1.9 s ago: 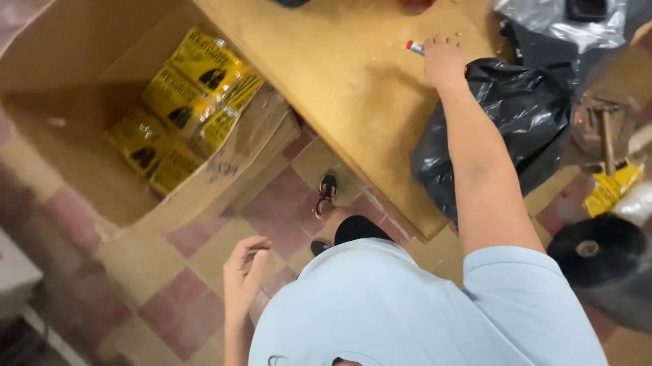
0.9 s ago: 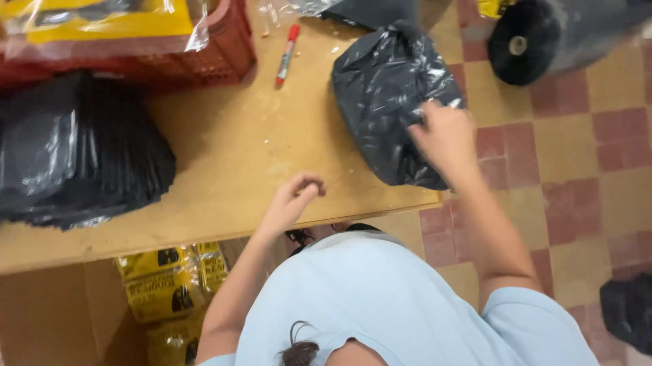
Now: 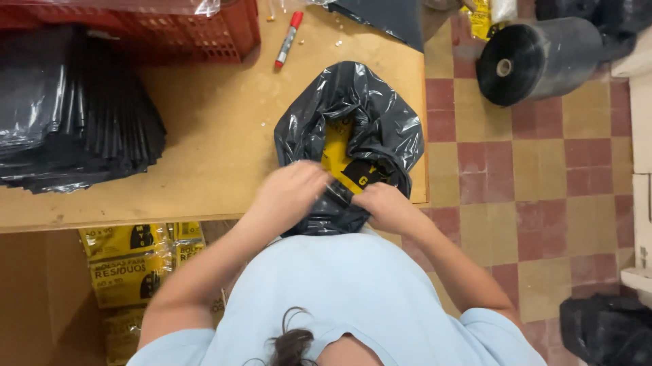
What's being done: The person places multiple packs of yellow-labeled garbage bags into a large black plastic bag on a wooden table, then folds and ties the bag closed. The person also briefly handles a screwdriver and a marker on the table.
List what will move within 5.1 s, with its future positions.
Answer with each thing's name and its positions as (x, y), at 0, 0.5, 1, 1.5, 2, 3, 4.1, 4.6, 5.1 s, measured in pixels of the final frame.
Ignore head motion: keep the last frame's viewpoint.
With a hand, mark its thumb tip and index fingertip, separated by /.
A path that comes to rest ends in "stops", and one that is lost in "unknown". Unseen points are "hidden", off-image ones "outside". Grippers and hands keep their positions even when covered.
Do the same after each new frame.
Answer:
large black plastic bag: (348, 142) (350, 137) (278, 126) (266, 130) (271, 133) (264, 132) (286, 129) (270, 130) (266, 134)
left hand: (317, 187)/(323, 184) (271, 128)/(274, 108) (219, 181)/(206, 164) (222, 176)/(206, 120) (236, 197)/(219, 189) (203, 203)/(207, 203) (210, 205)/(217, 194) (202, 206)/(207, 202) (209, 202)/(212, 203)
right hand: (373, 216)/(357, 205) (401, 157)/(420, 159) (344, 127)/(338, 88) (342, 146)/(315, 93) (286, 141)/(278, 140) (234, 152)/(218, 158) (246, 151)/(229, 159) (238, 146)/(221, 156) (235, 148)/(224, 158)

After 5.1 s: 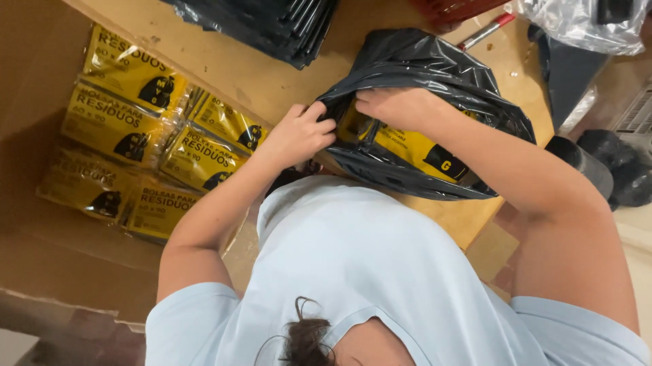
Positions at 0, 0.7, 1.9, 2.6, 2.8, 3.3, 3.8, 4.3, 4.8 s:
left hand: (320, 135)/(326, 140) (329, 143)/(326, 129) (335, 146)/(332, 143) (333, 150)/(337, 141) (329, 151)/(330, 140) stops
right hand: (380, 104)/(364, 106) (394, 112)/(363, 105) (381, 115)/(353, 112) (378, 118)/(363, 119) (375, 118)/(354, 119) (373, 116)/(345, 114) (380, 117)/(347, 115) (380, 122)/(341, 114) (383, 124)/(342, 110)

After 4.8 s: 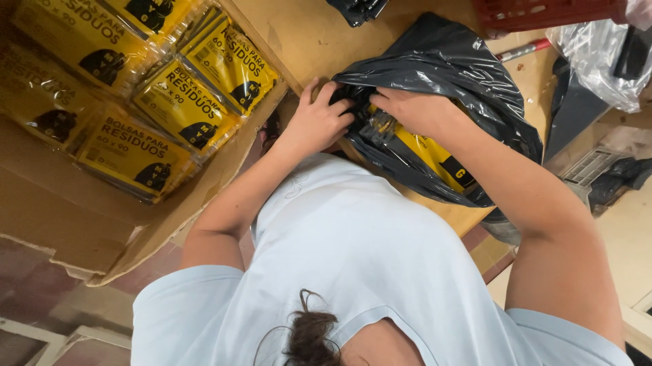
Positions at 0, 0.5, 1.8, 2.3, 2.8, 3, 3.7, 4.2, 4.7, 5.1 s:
large black plastic bag: (440, 112) (441, 111) (446, 113) (462, 96) (462, 96) (462, 96) hidden hidden hidden hidden
stack of yellow garbage bag packs: (185, 106) (185, 106) (185, 106) (185, 106) (185, 106) (185, 106) (185, 106) (184, 107) (205, 123) (195, 121)
left hand: (343, 129)/(347, 118) (344, 130)/(348, 120) (426, 176)/(422, 152) (278, 225)/(270, 220) (146, 174)/(129, 167) (133, 157)/(115, 147) (158, 159)/(153, 146) (130, 146)/(107, 132) (130, 151)/(121, 136) (158, 157)/(160, 147)
right hand: (408, 116)/(372, 90) (417, 123)/(385, 106) (494, 168)/(560, 162) (345, 221)/(349, 202) (177, 165)/(161, 150) (151, 150)/(141, 136) (160, 140)/(158, 119) (162, 101)/(145, 75) (185, 104)/(182, 101) (176, 100)/(164, 95)

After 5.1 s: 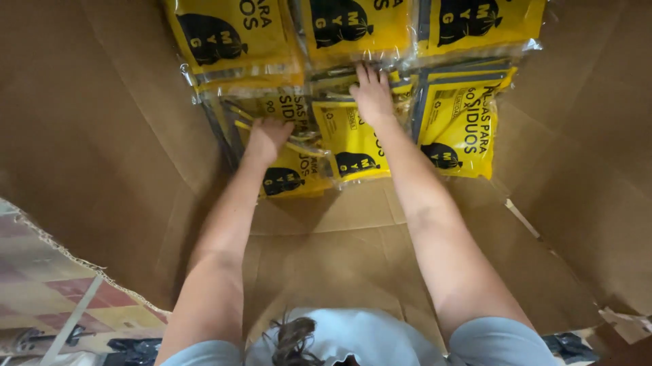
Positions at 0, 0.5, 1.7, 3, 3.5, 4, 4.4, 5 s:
stack of yellow garbage bag packs: (354, 137) (374, 164) (361, 163) (353, 165) (311, 144) (354, 273) outside outside
left hand: (280, 141)/(290, 132) (359, 132)/(372, 114) (339, 138)/(360, 115) (335, 143)/(351, 132) (273, 148)/(266, 119) (306, 328)/(249, 293) outside outside
right hand: (362, 110)/(354, 96) (410, 125)/(386, 126) (371, 151)/(397, 118) (404, 116)/(394, 113) (359, 146)/(352, 146) (486, 249)/(451, 201) outside outside

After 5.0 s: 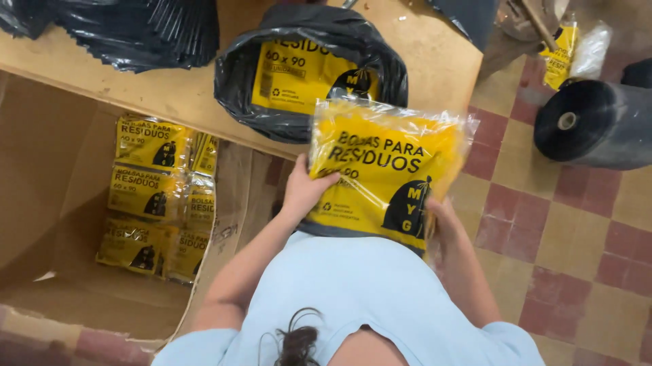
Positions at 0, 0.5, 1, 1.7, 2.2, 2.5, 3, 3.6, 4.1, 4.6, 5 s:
large black plastic bag: (311, 73) (310, 78) (298, 50) (298, 64) stops
stack of yellow garbage bag packs: (382, 173) (380, 164) (382, 151) (379, 138) (400, 154) (405, 153) (398, 149) (433, 146) (410, 144) (404, 145) (403, 144)
left hand: (347, 177)/(309, 155) (282, 75)/(252, 50) outside (324, 91)/(314, 89) (372, 144)/(366, 137) (369, 145)/(367, 131) (380, 150)/(375, 137) (379, 145)/(383, 140) (363, 145)/(353, 135) (368, 141)/(351, 129) (379, 164)/(371, 137)
right hand: (399, 188)/(416, 168) (392, 186)/(410, 181) (401, 169)/(408, 165) (407, 154)/(422, 145) (430, 155)/(456, 151) (438, 165)/(472, 153) (439, 163)/(465, 152) (524, 123)/(518, 144) (462, 157)/(460, 141) (435, 159)/(451, 141) (453, 153)/(468, 136)

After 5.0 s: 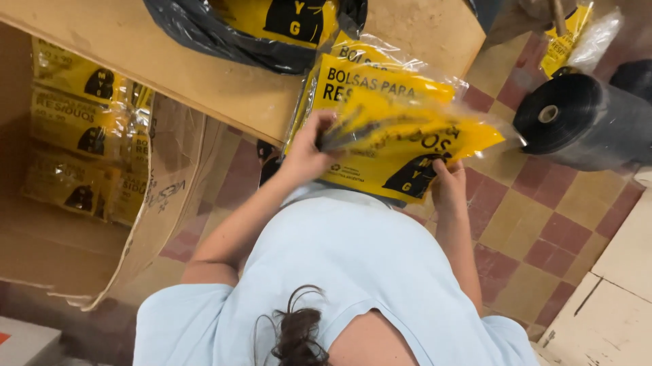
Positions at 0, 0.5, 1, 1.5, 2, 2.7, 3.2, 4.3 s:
stack of yellow garbage bag packs: (377, 127) (389, 128) (370, 127) (367, 117) (382, 116) (435, 99) (435, 99) (384, 120)
small bunch of yellow garbage bag packs: hidden hidden hidden hidden hidden (429, 146) (485, 88) outside
left hand: (342, 155)/(338, 123) (349, 123)/(333, 112) outside (322, 112)/(304, 97) (326, 109)/(308, 94) (364, 155)/(348, 141) (400, 85)/(381, 73) (324, 125)/(324, 118)
right hand: (425, 153)/(445, 136) (450, 142)/(463, 132) (485, 25)/(487, 21) (410, 134)/(431, 123) (398, 142)/(406, 142) (435, 161)/(443, 151) (573, 101)/(551, 105) (405, 155)/(425, 141)

